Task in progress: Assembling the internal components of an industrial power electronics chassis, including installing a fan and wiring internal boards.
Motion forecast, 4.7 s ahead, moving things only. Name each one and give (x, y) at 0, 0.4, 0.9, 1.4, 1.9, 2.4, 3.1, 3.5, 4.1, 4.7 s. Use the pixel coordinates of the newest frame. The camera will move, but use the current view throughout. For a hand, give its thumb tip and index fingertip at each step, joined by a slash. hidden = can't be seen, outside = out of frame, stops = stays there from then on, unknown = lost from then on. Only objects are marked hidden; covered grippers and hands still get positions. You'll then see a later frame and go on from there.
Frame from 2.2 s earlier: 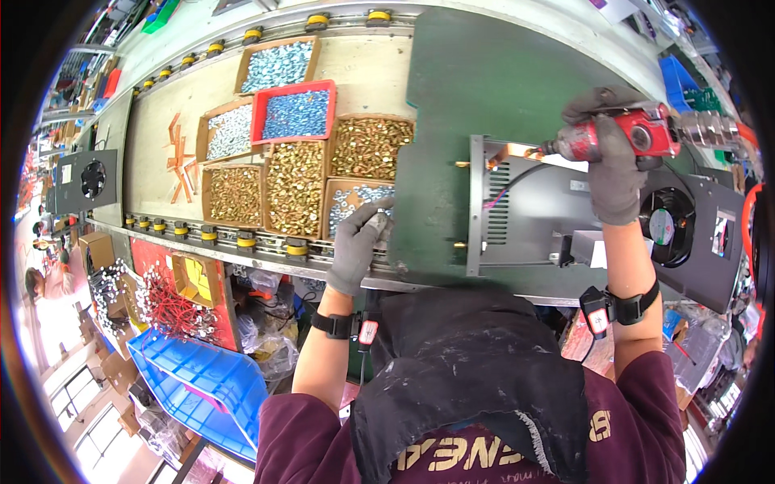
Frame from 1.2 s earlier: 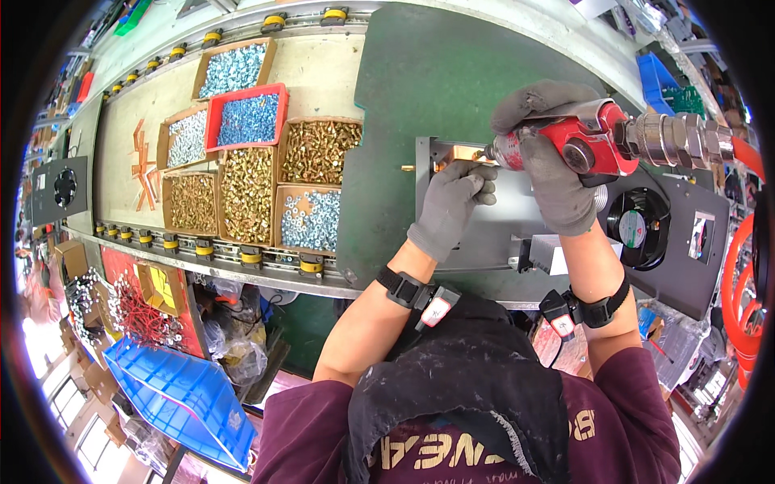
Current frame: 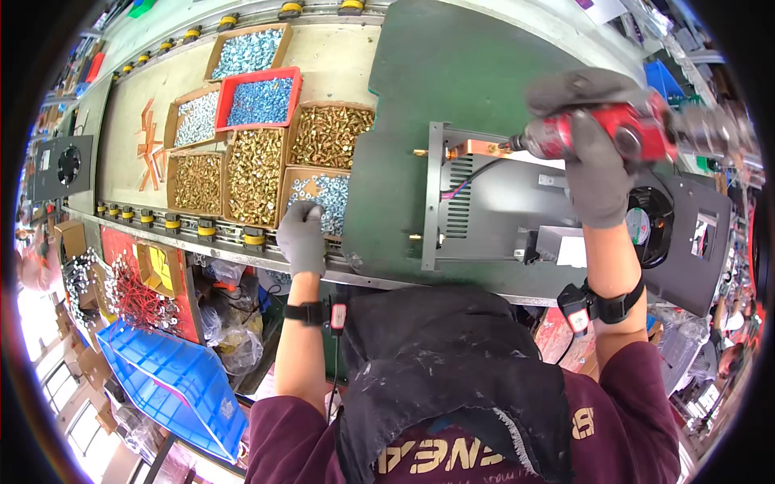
red pneumatic impact driver: (608, 133) (627, 147) (626, 160) (608, 150) (597, 143) hidden hidden hidden hidden hidden
dark gray chassis with fan: (551, 212) (551, 212) (551, 212) (551, 212) (551, 212) (580, 212) (591, 201) (579, 195) (568, 198) (578, 176)
left hand: (316, 212)/(315, 206) (494, 166)/(501, 167) (491, 162)/(501, 157) (489, 165)/(499, 162) (408, 186)/(414, 174) (447, 168)/(411, 131) (442, 171)/(409, 129) (451, 179)/(415, 141) (452, 174)/(419, 136) (472, 175)/(421, 126)
right hand: (574, 116)/(576, 73) (597, 129)/(599, 92) (581, 142)/(588, 111) (547, 130)/(570, 107) (544, 120)/(563, 110) (571, 332)/(593, 322) (641, 236)/(659, 212) unknown

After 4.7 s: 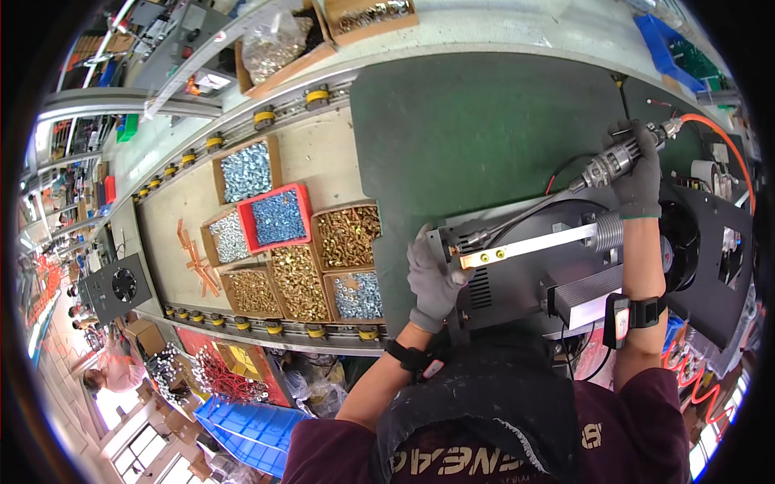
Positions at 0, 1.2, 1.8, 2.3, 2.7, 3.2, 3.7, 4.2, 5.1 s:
silver pneumatic wrench with long socket: (609, 166) (584, 182) hidden hidden hidden hidden hidden hidden hidden
dark gray chassis with fan: (569, 266) (561, 273) (580, 276) (577, 269) (594, 259) (602, 245) (559, 376) (512, 360) (480, 292)
green work pallet: (484, 163) (484, 163) (484, 163) (484, 163) (484, 163) (484, 163) (484, 163) (509, 260) (505, 262)
left hand: (476, 269)/(424, 229) (485, 268)/(434, 238) (468, 254)/(460, 240) (475, 268)/(454, 228) (472, 227)/(463, 181) (548, 330)/(575, 303) (517, 423)/(529, 385) (404, 434)/(425, 362) (404, 375)/(416, 341)
right hand: (639, 129)/(629, 123) (596, 152)/(591, 154) unknown

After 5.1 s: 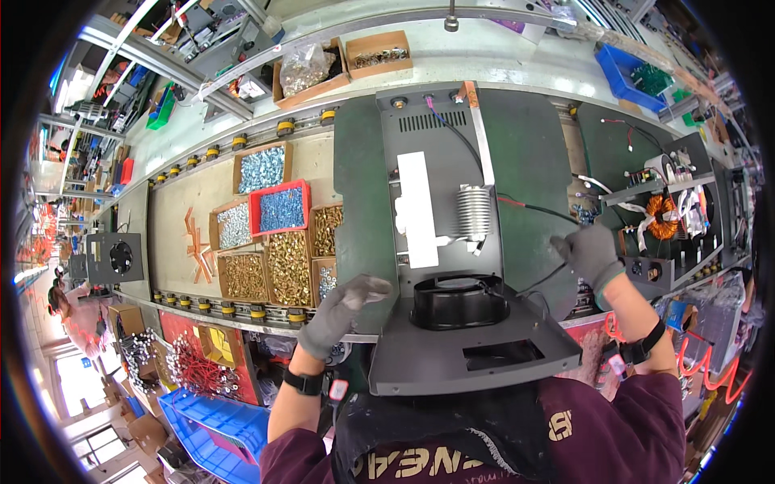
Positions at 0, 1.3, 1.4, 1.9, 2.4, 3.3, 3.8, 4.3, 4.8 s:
metal plate with power modules and capacitor: hidden outside outside outside outside outside outside (324, 456) (445, 189)
left hand: (368, 299)/(383, 284) (358, 475)/(347, 473) outside outside outside outside outside outside (362, 226)/(369, 211)
right hand: (555, 245)/(572, 256) (459, 356)/(455, 350) (437, 374)/(433, 369) (357, 418)/(355, 412) (362, 436)/(362, 431) (378, 455)/(364, 447) (327, 452)/(304, 427) (553, 170)/(510, 186) (493, 70)/(486, 89)

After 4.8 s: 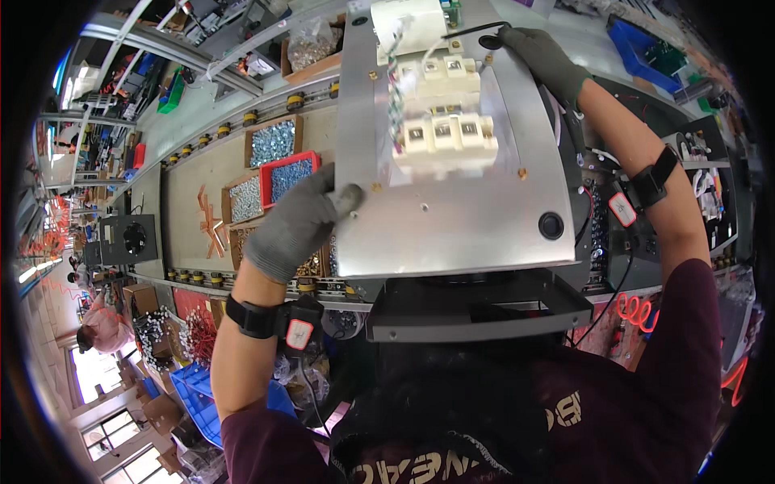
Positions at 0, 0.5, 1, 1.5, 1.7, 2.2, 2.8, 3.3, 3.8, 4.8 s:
metal plate with power modules and capacitor: (446, 139) (472, 153) (458, 161) (452, 167) (450, 169) (443, 171) (436, 178) (437, 180) (430, 178) (427, 138)
black fan cable with red tip: (566, 227) (566, 227) (566, 227) (563, 249) (566, 251) hidden hidden hidden hidden (558, 247)
left hand: (364, 184)/(374, 172) (412, 228)/(406, 195) (392, 244)/(386, 211) (377, 243)/(375, 216) (373, 243)/(369, 216) (370, 241)/(366, 222) (369, 247)/(363, 231) (369, 251)/(368, 236) (360, 247)/(358, 246) (395, 157)/(394, 147)
right hand: (499, 34)/(493, 53) (535, 82)/(527, 76) (516, 103)/(511, 95) (571, 190)/(577, 183) (571, 190)/(576, 187) (503, 260)/(489, 249) (508, 274)/(488, 265) (510, 268)/(491, 265) (511, 265)/(492, 261) (594, 344)/(597, 339)

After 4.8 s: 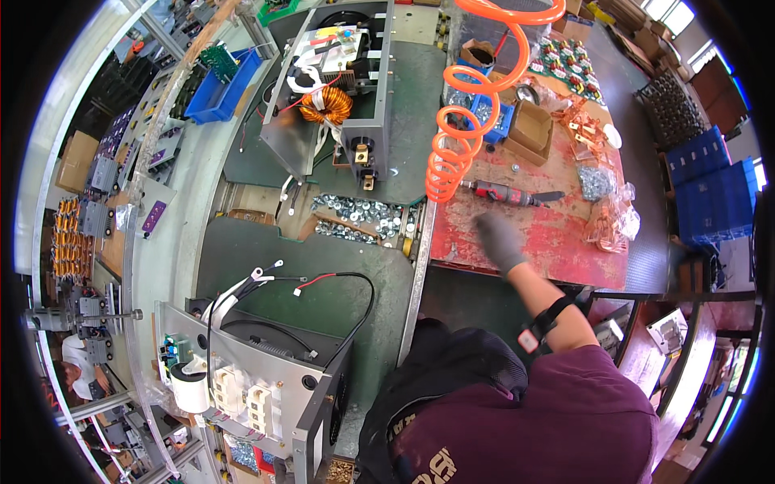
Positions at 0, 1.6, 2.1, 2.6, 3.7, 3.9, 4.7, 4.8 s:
metal plate with power modules and capacitor: (236, 385) (269, 396) (281, 389) (282, 384) (287, 387) (286, 383) (277, 397) (265, 397)
slim dark hand tool: (547, 196) (300, 380) (294, 383) (296, 387) (305, 379) (300, 377) (405, 265) hidden
left hand: (242, 417)/(241, 408) (282, 403)/(270, 381) (281, 393)/(268, 370) (276, 385)/(265, 365) (274, 382)/(266, 368) (273, 379)/(265, 367) (271, 392)/(265, 375) (270, 399)/(265, 377)
right hand: (483, 228)/(479, 222) (332, 352)/(308, 340) (312, 347)/(306, 338) (323, 356)/(324, 349) (332, 361)/(337, 343) (311, 341)/(311, 329) (428, 253)/(423, 244) (504, 216)/(494, 203)

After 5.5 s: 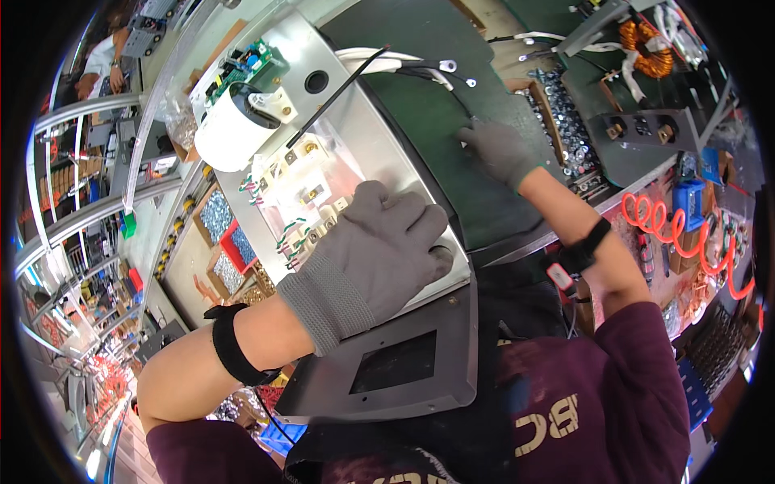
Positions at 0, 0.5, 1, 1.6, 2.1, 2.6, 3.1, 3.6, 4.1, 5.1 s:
metal plate with power modules and capacitor: (321, 188) (318, 189) (309, 199) (307, 202) (307, 204) (303, 207) (305, 207) (306, 209) (314, 206) (316, 204)
left hand: (418, 262)/(419, 259) (399, 281)/(425, 272) (394, 285)/(413, 264) (394, 283)/(422, 266) (384, 286)/(421, 275) (372, 290)/(410, 285) (373, 289)/(412, 286) (383, 286)/(414, 276) (397, 280)/(426, 265) (393, 280)/(432, 276)
right hand: (468, 148)/(462, 135) (449, 252)/(433, 248) (427, 264)/(410, 253) (436, 268)/(428, 260) (429, 276)/(411, 265) (420, 281)/(400, 273) (406, 271)/(391, 273) (422, 276)/(403, 275) (439, 263)/(416, 266) (438, 267)/(425, 267)

